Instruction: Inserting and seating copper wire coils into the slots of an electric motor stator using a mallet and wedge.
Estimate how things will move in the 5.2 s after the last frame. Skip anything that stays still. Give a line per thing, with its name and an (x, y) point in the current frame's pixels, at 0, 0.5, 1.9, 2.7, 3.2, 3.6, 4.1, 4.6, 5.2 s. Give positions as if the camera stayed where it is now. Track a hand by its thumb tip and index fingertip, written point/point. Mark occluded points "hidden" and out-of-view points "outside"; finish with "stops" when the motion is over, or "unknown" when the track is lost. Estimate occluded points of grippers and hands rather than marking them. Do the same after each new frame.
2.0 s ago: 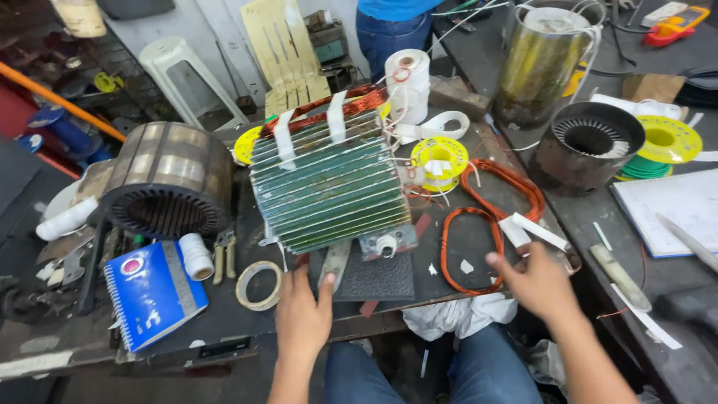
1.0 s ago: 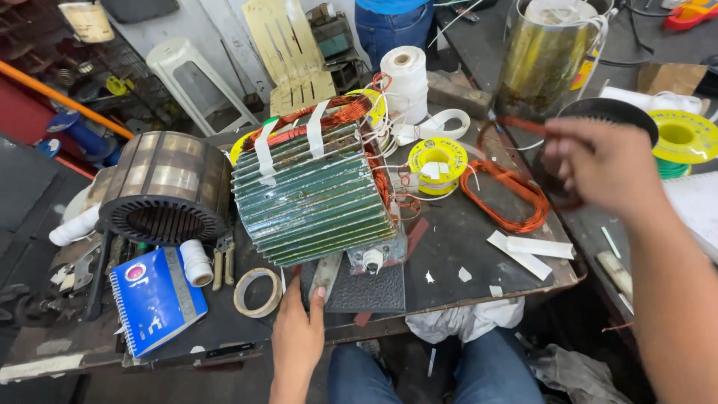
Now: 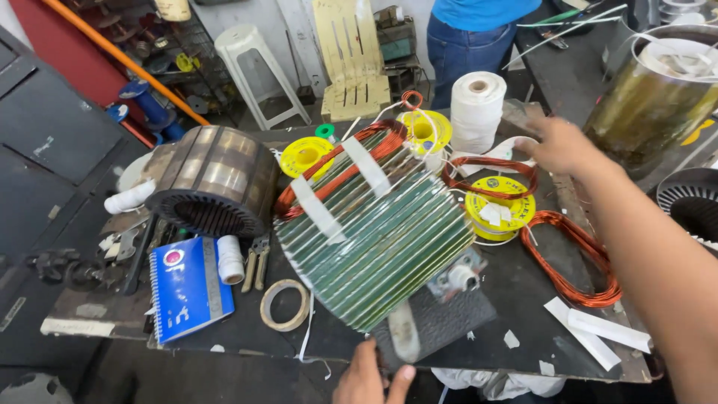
green finned motor stator: (374, 230) (354, 241) (378, 220) (381, 215) (382, 212) (380, 215) (375, 218) (377, 223) (377, 227)
turntable with black textured top: (438, 323) (398, 330) (363, 355) stops
flat grey rounded wedge: (403, 330) (438, 339) hidden hidden hidden hidden hidden hidden hidden
left hand: (409, 363)/(378, 345) (398, 398)/(405, 364) (366, 303)/(374, 291) (375, 305)/(379, 281) (366, 306)/(372, 285) (361, 307)/(369, 282) (356, 305)/(367, 278) (362, 303)/(371, 278) (367, 304)/(370, 273)
right hand: (516, 142)/(526, 124) (324, 324)/(314, 279) (365, 317)/(360, 304) (383, 312)/(371, 285) (391, 307)/(373, 282) (391, 308)/(375, 281) (384, 309)/(374, 291) (382, 313)/(381, 304) (378, 312)/(377, 305)

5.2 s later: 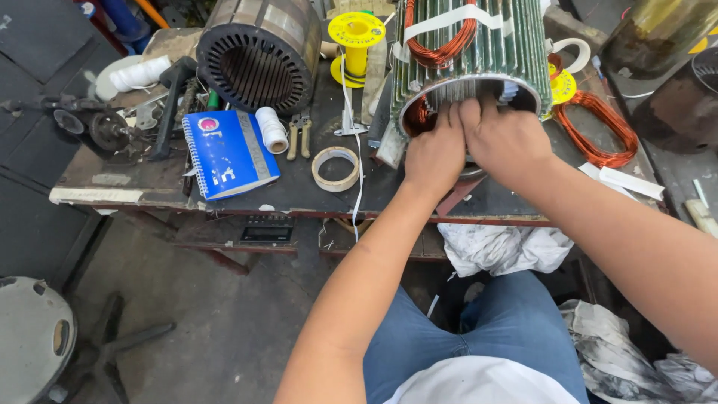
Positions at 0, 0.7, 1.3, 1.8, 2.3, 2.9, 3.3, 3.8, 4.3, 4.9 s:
green finned motor stator: (469, 54) (473, 50) (467, 52) (465, 71) (467, 53) (467, 49) (467, 50) (466, 48) (466, 45) (460, 45)
black rubber mallet: hidden hidden hidden hidden outside (529, 131) (491, 119) (484, 113) (474, 120) (662, 197)
left hand: (449, 134)/(455, 104) (468, 130)/(463, 132) (456, 141)/(456, 119) (440, 178)/(443, 179) (453, 131)/(456, 156) (462, 116)/(452, 148) (457, 116)/(434, 148) (459, 120)/(432, 148) (460, 127)/(442, 144) (471, 162)/(458, 127)
right hand: (476, 124)/(476, 116) (485, 129)/(490, 115) (486, 122)/(482, 112) unknown

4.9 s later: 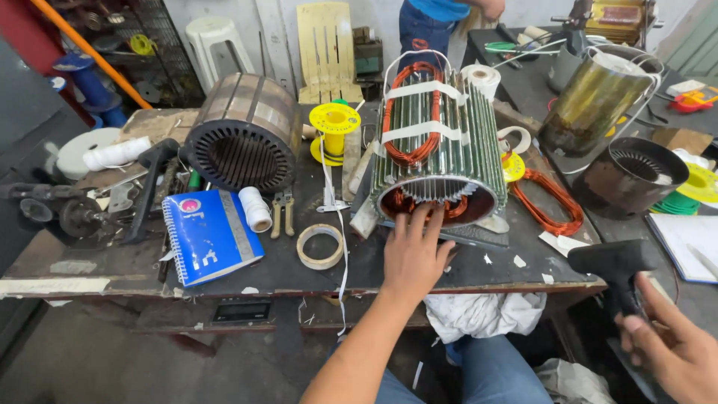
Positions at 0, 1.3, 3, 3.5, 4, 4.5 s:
black rubber mallet: (615, 267) (446, 206) (449, 223) (644, 289) hidden hidden
pale wooden support block: (366, 217) (366, 217) (366, 217) (366, 217) (362, 210) (357, 203)
left hand: (454, 243)/(440, 212) (484, 257)/(480, 218) (446, 239)/(432, 210) (446, 235)/(445, 220) (394, 205)/(378, 213) (376, 213)/(348, 194)
right hand: (631, 323)/(639, 280) (477, 263)/(466, 219) (497, 282)/(469, 241) (646, 325)/(637, 297) unknown

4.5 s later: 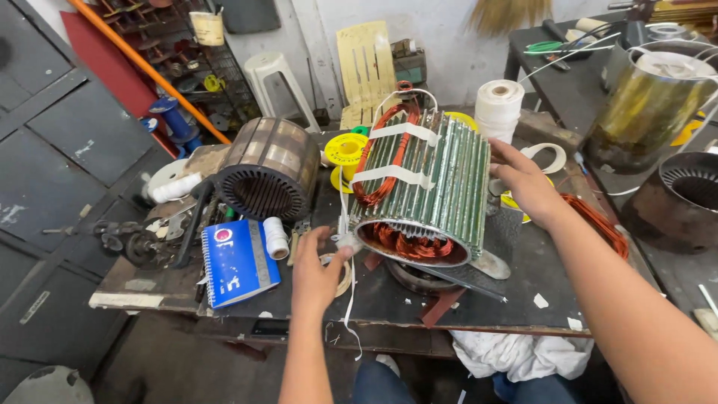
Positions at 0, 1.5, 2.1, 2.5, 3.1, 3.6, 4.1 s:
green finned motor stator: (421, 185) (415, 182) (407, 181) (412, 184) (420, 189) (440, 182) (429, 188)
turntable with black textured top: (443, 278) (443, 278) (443, 278) (443, 278) (423, 274) (443, 286) (426, 279)
pale wooden support block: (348, 240) (361, 242) (373, 255) (368, 251) (369, 257) hidden hidden
flat grey rounded wedge: (490, 265) (490, 265) (490, 265) (490, 265) (462, 269) (416, 264) (404, 260)
left hand: (357, 254)/(334, 234) (383, 255)/(370, 223) (391, 260)/(375, 240) (385, 259)/(363, 225) (494, 304)/(499, 290) (411, 308)/(424, 295) (471, 320)/(455, 300)
right hand: (489, 169)/(484, 145) (396, 217)/(355, 205) (406, 192)/(383, 194) (399, 201)/(372, 191) (482, 158)/(488, 141) (476, 196)/(505, 207) (592, 218)/(589, 213)

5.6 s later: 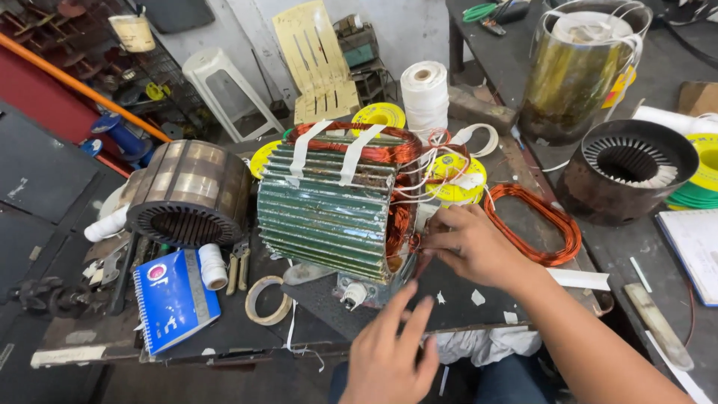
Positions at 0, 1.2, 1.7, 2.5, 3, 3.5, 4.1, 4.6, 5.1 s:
green finned motor stator: (334, 208) (332, 204) (333, 204) (333, 204) (333, 204) (333, 204) (321, 227) (334, 217) (331, 212)
white insulation paper strip: (578, 279) (578, 279) (578, 279) (575, 281) (539, 313) (435, 238) (505, 246) stops
left hand: (427, 335)/(426, 302) (452, 295)/(433, 241) (460, 323)/(448, 277) (520, 326)/(518, 298) (519, 299)/(514, 282) (269, 240)/(258, 222) (240, 269)/(259, 248) (254, 258)/(278, 251) (258, 255)/(268, 248)
right hand: (431, 253)/(427, 249) (430, 252)/(421, 234) (505, 221)/(498, 212) (592, 296)/(582, 285) (561, 349)/(556, 319) (474, 246)/(466, 233) (451, 239)/(439, 224) (396, 251)/(406, 243) (399, 254)/(415, 252)

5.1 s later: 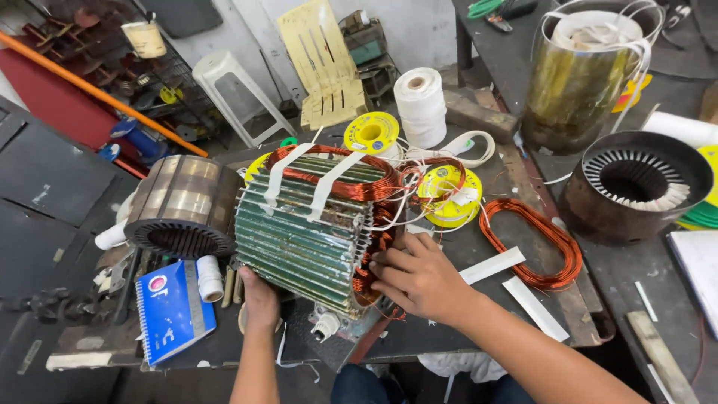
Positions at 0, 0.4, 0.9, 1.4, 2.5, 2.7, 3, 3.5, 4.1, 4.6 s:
green finned motor stator: (314, 230) (326, 227) (329, 225) (336, 222) (328, 221) (333, 217) (331, 216) (327, 216) (336, 215) (337, 214)
black rubber mallet: hidden hidden hidden hidden hidden hidden hidden hidden (343, 314) (299, 321)
turntable with black textured top: (331, 337) (331, 337) (331, 337) (331, 337) (331, 337) (331, 337) (325, 329) (322, 329) (317, 334) (317, 334)
left hand: (245, 271)/(258, 261) (259, 272)/(273, 260) (259, 267)/(286, 260) (267, 266)/(295, 264) (253, 258)/(281, 251) (249, 259)/(266, 252) (239, 237)/(265, 231) (224, 217)/(264, 213) (237, 234)/(265, 211) (238, 232)/(259, 210)
right hand: (367, 284)/(386, 280) (364, 291)/(375, 282) (358, 294)/(368, 286) (359, 294)/(365, 288) (368, 295)/(372, 282) (499, 319)/(493, 293) unknown

